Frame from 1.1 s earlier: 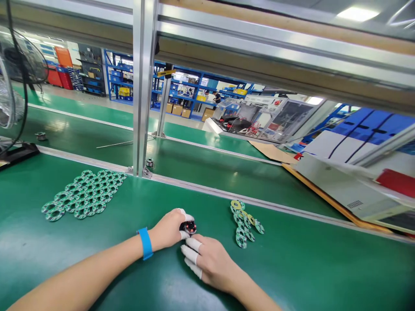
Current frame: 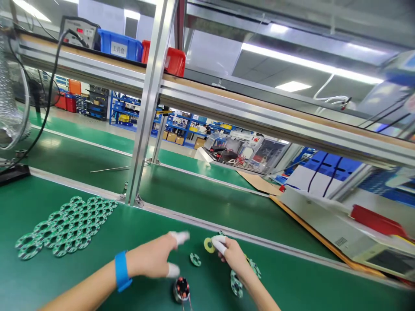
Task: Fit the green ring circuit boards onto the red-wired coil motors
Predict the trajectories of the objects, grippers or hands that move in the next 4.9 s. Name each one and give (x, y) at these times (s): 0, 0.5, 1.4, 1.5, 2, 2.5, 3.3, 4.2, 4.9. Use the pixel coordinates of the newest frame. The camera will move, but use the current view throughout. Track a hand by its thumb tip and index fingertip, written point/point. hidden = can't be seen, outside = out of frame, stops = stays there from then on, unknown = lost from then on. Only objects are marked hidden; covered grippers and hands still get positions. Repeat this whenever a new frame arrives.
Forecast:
red-wired coil motor: (182, 289) (182, 289) (182, 289) (182, 289) (181, 279) (180, 278) (181, 279) (182, 280) (185, 281)
green ring circuit board: (209, 245) (199, 271) (193, 263) (197, 254) (192, 264) (184, 275) (183, 275) (185, 278) (188, 281)
left hand: (176, 271)/(187, 241) (199, 280)/(190, 287) (191, 264)/(183, 272) (194, 276)/(182, 275) (185, 303)/(175, 276) (184, 293)/(173, 277) (182, 294)/(173, 277) (183, 296)/(175, 281) (194, 301)/(186, 285)
right hand: (212, 238)/(214, 247) (195, 261)/(189, 264) (189, 275)/(187, 254) (194, 264)/(193, 249) (191, 277)/(187, 267) (183, 286)/(181, 265) (182, 285)/(181, 266) (182, 285)/(176, 270) (193, 273)/(194, 284)

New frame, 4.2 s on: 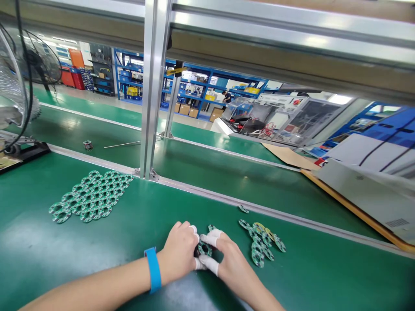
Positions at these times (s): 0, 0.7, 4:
left hand: (202, 262)/(194, 249) (214, 269)/(206, 254) unknown
right hand: (201, 255)/(195, 241) (213, 246)/(214, 255) unknown

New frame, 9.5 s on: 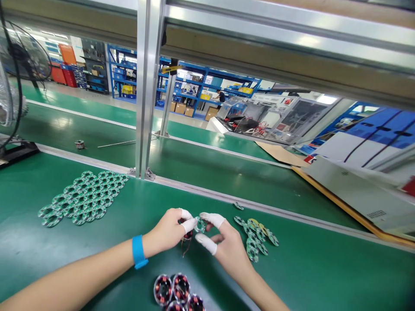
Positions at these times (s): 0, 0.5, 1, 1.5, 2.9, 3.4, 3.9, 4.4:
green ring circuit board: (200, 225) (204, 219) (189, 230) stops
left hand: (195, 221)/(192, 232) (192, 255)/(183, 228) (195, 249)/(181, 231) (194, 248)/(181, 231) (196, 246)/(180, 232) (196, 247)/(181, 231) (196, 248)/(182, 231) (195, 245)/(180, 231)
right hand: (199, 233)/(199, 216) (203, 224)/(202, 216) (190, 237)/(186, 224) (191, 235)/(186, 223) (190, 236)/(188, 224) (187, 237)/(186, 224) stops

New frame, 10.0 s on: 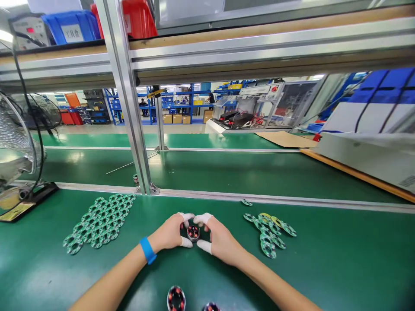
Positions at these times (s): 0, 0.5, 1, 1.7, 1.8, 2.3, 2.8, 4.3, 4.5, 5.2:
green ring circuit board: (246, 202) (246, 202) (246, 203) (200, 223) (198, 220) (199, 218) (201, 227) (197, 233) (198, 233) (200, 235)
left hand: (192, 248)/(195, 218) (197, 248)/(196, 229) (197, 248)/(193, 229) (195, 222)/(189, 233) (195, 220)/(189, 232) (197, 217)/(193, 233) (198, 247)/(188, 236) (198, 246)/(189, 236) (200, 246)/(190, 237) (201, 244)/(191, 239)
right hand: (202, 242)/(194, 224) (202, 238)/(198, 244) (221, 205)/(218, 203) (206, 227)/(192, 214) (209, 219)/(196, 206) (201, 225)/(200, 211) (201, 233)/(198, 229) (198, 237)/(191, 226) (199, 238)/(194, 235) (201, 239)/(199, 239)

